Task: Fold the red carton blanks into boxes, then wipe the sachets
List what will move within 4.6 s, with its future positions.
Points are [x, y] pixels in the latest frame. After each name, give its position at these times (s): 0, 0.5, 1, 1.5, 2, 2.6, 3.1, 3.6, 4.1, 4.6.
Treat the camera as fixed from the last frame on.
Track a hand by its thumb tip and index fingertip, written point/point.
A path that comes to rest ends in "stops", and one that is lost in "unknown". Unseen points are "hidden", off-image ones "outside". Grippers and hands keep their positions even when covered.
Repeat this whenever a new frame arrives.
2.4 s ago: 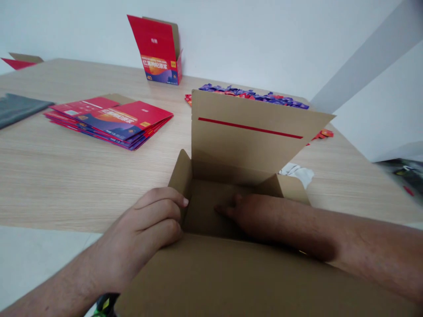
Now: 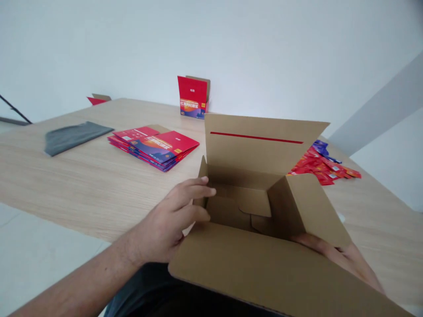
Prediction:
red printed carton: [254, 216] [219, 107] [185, 107] [185, 105] stops
left hand: [205, 241]/[207, 221] [185, 190]/[184, 190] [187, 195]/[186, 193] [197, 196]/[189, 194] [196, 197]/[189, 195] [195, 198]/[190, 195] [194, 198]/[189, 195] [189, 194]/[186, 193] [150, 154]/[153, 150] [150, 158]/[153, 155]
right hand: [307, 255]/[294, 239] [242, 130]/[245, 140] [201, 117]/[201, 115] [197, 116]/[202, 108] [191, 124]/[193, 116] [200, 111]/[205, 99] [200, 98]/[202, 98] unknown

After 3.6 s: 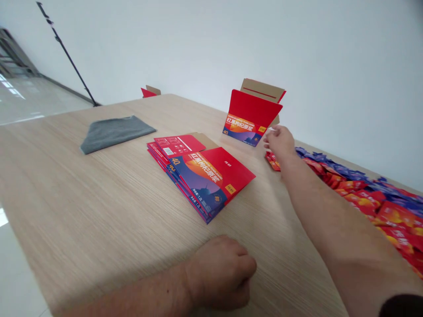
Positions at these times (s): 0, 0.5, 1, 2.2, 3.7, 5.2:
red printed carton: [202, 166] [202, 166] [207, 163] outside outside hidden
left hand: [245, 283]/[241, 281] [200, 197]/[206, 191] [194, 192]/[199, 188] outside unknown

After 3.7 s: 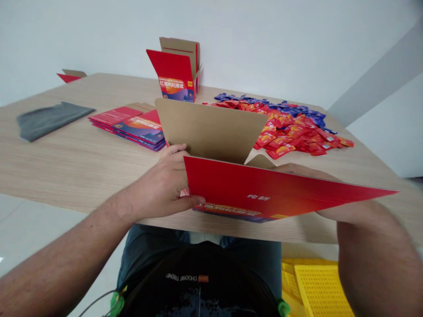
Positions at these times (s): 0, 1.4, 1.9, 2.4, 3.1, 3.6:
red printed carton: [235, 172] [229, 196] [238, 204] [242, 214] [239, 214] [235, 214]
left hand: [201, 196]/[200, 191] [185, 217]/[188, 225] [183, 222]/[190, 236] [179, 223]/[182, 244] [183, 230]/[183, 241] [179, 224]/[180, 241]
right hand: [283, 193]/[275, 179] [282, 193]/[264, 184] unknown

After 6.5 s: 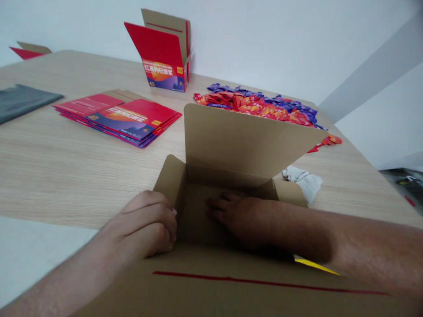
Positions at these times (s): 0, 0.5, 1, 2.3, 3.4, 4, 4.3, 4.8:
red printed carton: [228, 220] [227, 216] [229, 213] hidden [148, 63] stops
left hand: [169, 245]/[166, 254] [174, 255]/[167, 257] [169, 250]/[162, 253] [151, 158]/[148, 158] [166, 173]/[164, 170] stops

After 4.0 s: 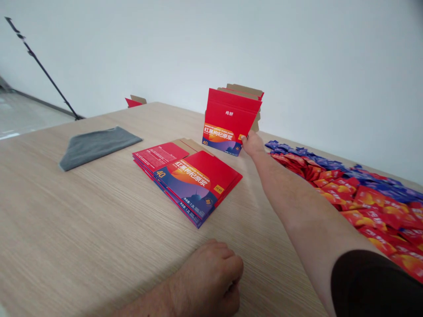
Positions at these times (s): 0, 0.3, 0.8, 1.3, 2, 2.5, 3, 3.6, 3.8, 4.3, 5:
red printed carton: [189, 173] [189, 173] [189, 173] [189, 173] [189, 173] [189, 173] [194, 174] [193, 179] [192, 183] [188, 175] [190, 175]
stack of flat red carton blanks: [180, 201] [180, 201] [180, 201] [180, 201] [180, 201] [180, 201] [197, 200] [204, 224] [207, 242] [195, 233] [225, 245]
left hand: [231, 288]/[231, 285] [231, 288]/[231, 285] [232, 287]/[231, 284] [232, 288]/[231, 284] [229, 270]/[230, 271] [211, 224]/[204, 194] [206, 215]/[190, 201] [188, 224]/[181, 212] [174, 233]/[172, 219] [157, 176]/[149, 166] [200, 166]/[193, 157]

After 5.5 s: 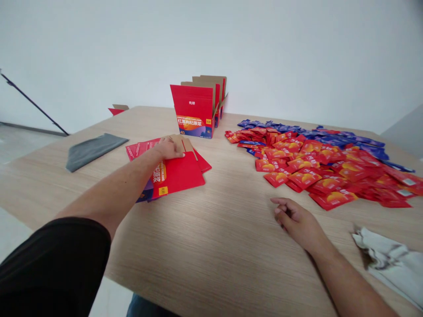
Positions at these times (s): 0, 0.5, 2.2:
red printed carton: [169, 167] [179, 201] [327, 303]
left hand: [185, 157]/[176, 156] [210, 215]/[202, 210] [205, 247]/[197, 240]
right hand: [274, 209]/[270, 201] [268, 214]/[266, 200] outside/[347, 310]

